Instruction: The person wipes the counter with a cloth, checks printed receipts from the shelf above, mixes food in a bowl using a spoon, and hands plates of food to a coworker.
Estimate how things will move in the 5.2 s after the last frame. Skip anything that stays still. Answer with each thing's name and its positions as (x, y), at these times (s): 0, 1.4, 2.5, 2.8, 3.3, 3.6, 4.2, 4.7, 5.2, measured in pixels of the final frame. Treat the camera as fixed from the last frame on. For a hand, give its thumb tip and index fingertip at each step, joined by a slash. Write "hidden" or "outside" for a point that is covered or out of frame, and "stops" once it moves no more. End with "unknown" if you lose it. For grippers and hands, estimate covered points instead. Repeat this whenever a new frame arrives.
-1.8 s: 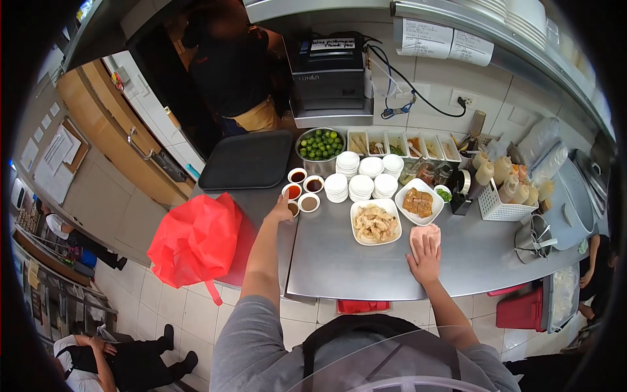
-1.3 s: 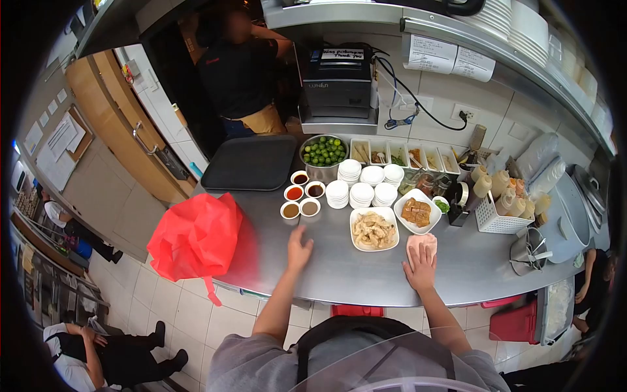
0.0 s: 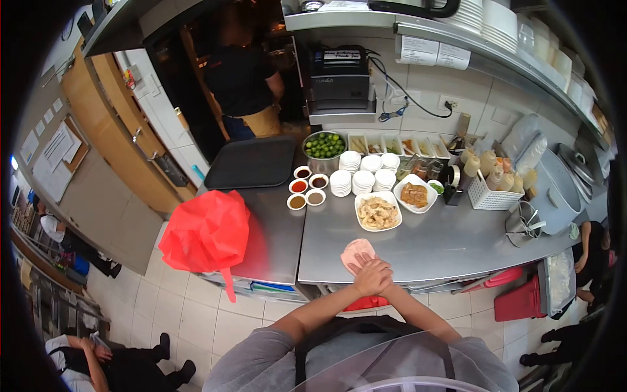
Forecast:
pink cloth: (357, 254) (450, 217) (429, 227) (367, 240) (349, 235) (408, 237) (444, 220) (348, 241) (324, 236)
left hand: (390, 280)/(391, 273) (471, 240)/(471, 236) (444, 245)/(445, 234) (389, 256)/(387, 240) (370, 255)/(368, 239) (410, 265)/(414, 248) (329, 255)/(329, 243) (340, 259)/(333, 242) (355, 257)/(354, 245)
right hand: (353, 284)/(348, 266) (443, 239)/(443, 225) (421, 253)/(426, 238) (366, 265)/(366, 247) (349, 264)/(349, 244) (401, 265)/(403, 246) (423, 230)/(439, 216) (342, 277)/(340, 252) (328, 262)/(320, 247)

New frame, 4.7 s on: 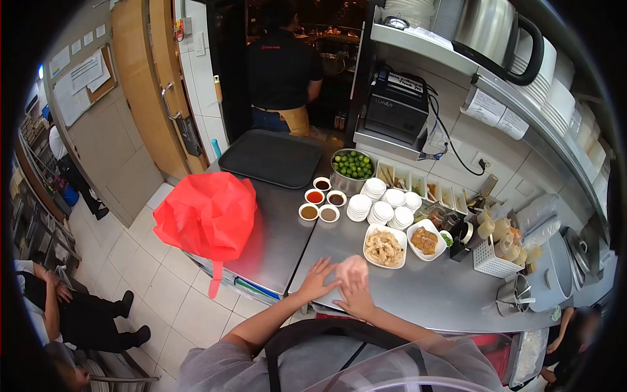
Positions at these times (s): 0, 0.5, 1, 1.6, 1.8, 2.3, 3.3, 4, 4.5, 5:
pink cloth: (352, 269) (328, 256) (331, 277) (304, 229) (158, 130) (96, 231) (346, 244) (346, 272) (444, 234) (537, 115)
left hand: (339, 284)/(336, 265) (353, 286)/(355, 274) (353, 305)/(354, 289) (283, 206)/(293, 204) (176, 140)/(176, 131) (97, 191)/(77, 223) (344, 238)/(347, 228) (333, 265)/(334, 261) (328, 272)/(330, 270) (328, 272)/(331, 270)
right hand: (334, 302)/(340, 277) (324, 283)/(321, 266) (332, 306)/(330, 293) (361, 278)/(364, 268) (363, 289)/(365, 278) (361, 293)/(361, 285) (363, 291)/(363, 283) (353, 281)/(356, 277) (469, 230)/(465, 231) (498, 87)/(501, 87)

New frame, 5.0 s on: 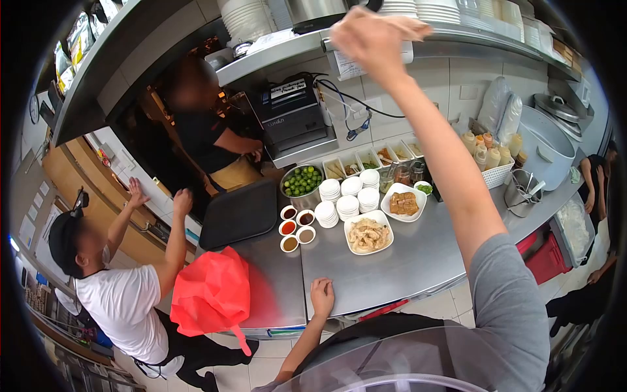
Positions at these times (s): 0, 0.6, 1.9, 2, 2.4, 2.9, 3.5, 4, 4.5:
pink cloth: (397, 27) (462, 33) (533, 47) (534, 46) (487, 40) (518, 51) (460, 51) (544, 75) (511, 61)
left hand: (330, 285)/(331, 282) (330, 285)/(331, 283) (354, 289)/(346, 283) stops
right hand: (339, 37)/(344, 33) (429, 27)/(431, 24) (533, 47)/(534, 44) (532, 46)/(533, 43) (486, 42)/(486, 33) (513, 49)/(514, 47) (465, 62)/(463, 56) (546, 72)/(545, 70) (508, 61)/(508, 56)

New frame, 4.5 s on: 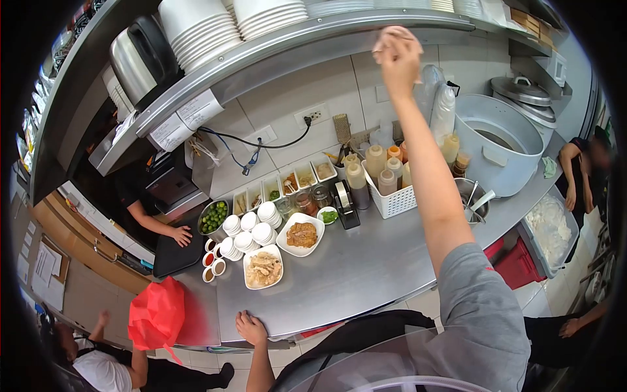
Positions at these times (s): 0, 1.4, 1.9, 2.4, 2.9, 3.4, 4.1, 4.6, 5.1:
pink cloth: (395, 41) (432, 47) (329, 196) (307, 302) (259, 312) (369, 234) (482, 261) (401, 255) (401, 255)
white square bowl of fried rice: hidden (419, 249) (419, 249) (419, 249) (419, 249) (419, 249) (426, 244) (330, 279) (323, 281)
left hand: (251, 318)/(244, 313) (252, 318)/(244, 313) (249, 318)/(242, 313) (250, 320)/(242, 313) (223, 323)/(224, 319) (287, 301)/(290, 296) (410, 257)/(411, 252) (305, 292)/(308, 284) (303, 294)/(307, 286)
right hand: (389, 43)/(390, 35) (428, 50)/(428, 42) (329, 206)/(322, 201) (295, 319)/(287, 307) (255, 326)/(246, 321) (355, 243)/(356, 236) (481, 256)/(481, 254) (472, 208)/(471, 206) (442, 220)/(437, 210)

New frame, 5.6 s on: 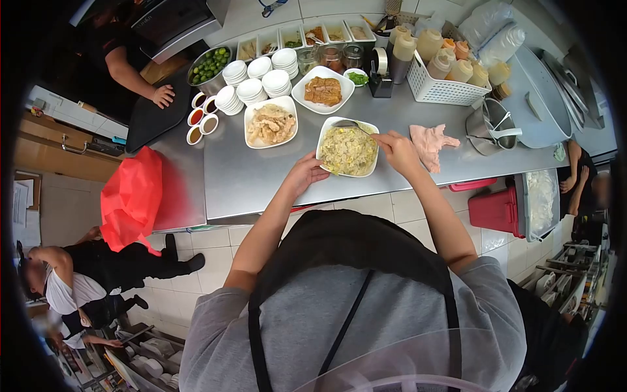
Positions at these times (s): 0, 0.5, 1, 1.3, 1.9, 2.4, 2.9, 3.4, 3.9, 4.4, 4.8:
pink cloth: (430, 144) (430, 144) (430, 144) (430, 144) (430, 144) (430, 144) (430, 144) (430, 144) (430, 144) (414, 150) (404, 177)
white square bowl of fried rice: (348, 148) (349, 148) (348, 150) (348, 151) (348, 152) (348, 152) (349, 152) (349, 152) (349, 152) (365, 152) (386, 145)
metal spoon: (364, 130) (369, 137) (355, 140) (342, 148) (343, 150) (344, 158) (368, 157) (447, 115) (496, 112) hidden hidden
left hand: (322, 159)/(326, 151) (321, 159)/(327, 153) (322, 135)/(324, 129) (305, 134)/(315, 140) (308, 138)/(317, 146) (308, 139)/(314, 146) (302, 147)/(309, 151) (306, 157)/(310, 156) (338, 178)/(339, 166) (346, 175)/(350, 160) (371, 170)/(374, 156)
right hand: (383, 144)/(375, 138) (393, 157)/(386, 149) (387, 159)/(377, 151) (376, 165)/(364, 157) (378, 168)/(366, 159) (377, 174)/(366, 166) (398, 177)/(391, 169) (462, 148)/(461, 137) (498, 120)/(500, 113) (421, 149)/(416, 148) (418, 152)/(405, 154)

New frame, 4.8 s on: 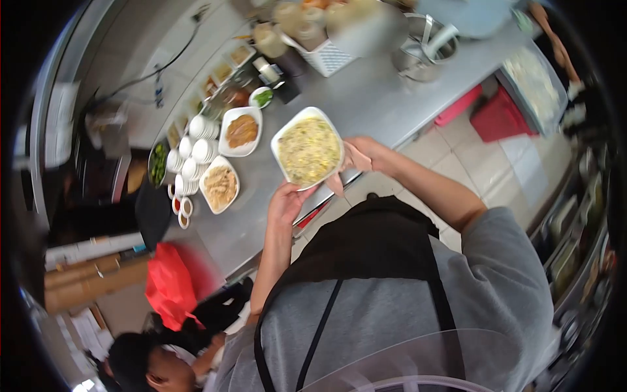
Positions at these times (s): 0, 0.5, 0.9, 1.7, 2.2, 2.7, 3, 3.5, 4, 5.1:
pink cloth: (351, 162) (370, 113) stops
white square bowl of fried rice: (308, 149) (295, 153) (299, 153) (300, 155) (300, 170) (292, 175) (238, 215) (158, 235) (153, 211) (133, 216)
small wooden clothespin: hidden hidden hidden hidden (392, 158) (303, 137) (229, 180) (143, 223) (141, 204) hidden
left hand: (299, 186)/(301, 168) (287, 185)/(291, 173) (291, 183)/(297, 176) (292, 184)/(299, 176) (292, 200)/(295, 191) (290, 203)/(290, 191) (247, 241)/(247, 228) (169, 245)/(170, 240) (161, 214)/(160, 212) (208, 218)/(215, 205)
right hand: (338, 137)/(328, 146) (440, 133)/(435, 129) (373, 160)/(364, 160) (352, 178)/(354, 170) (397, 160)/(396, 154) (298, 122)/(308, 107) (298, 136)/(297, 126) (273, 141)/(273, 126) stops

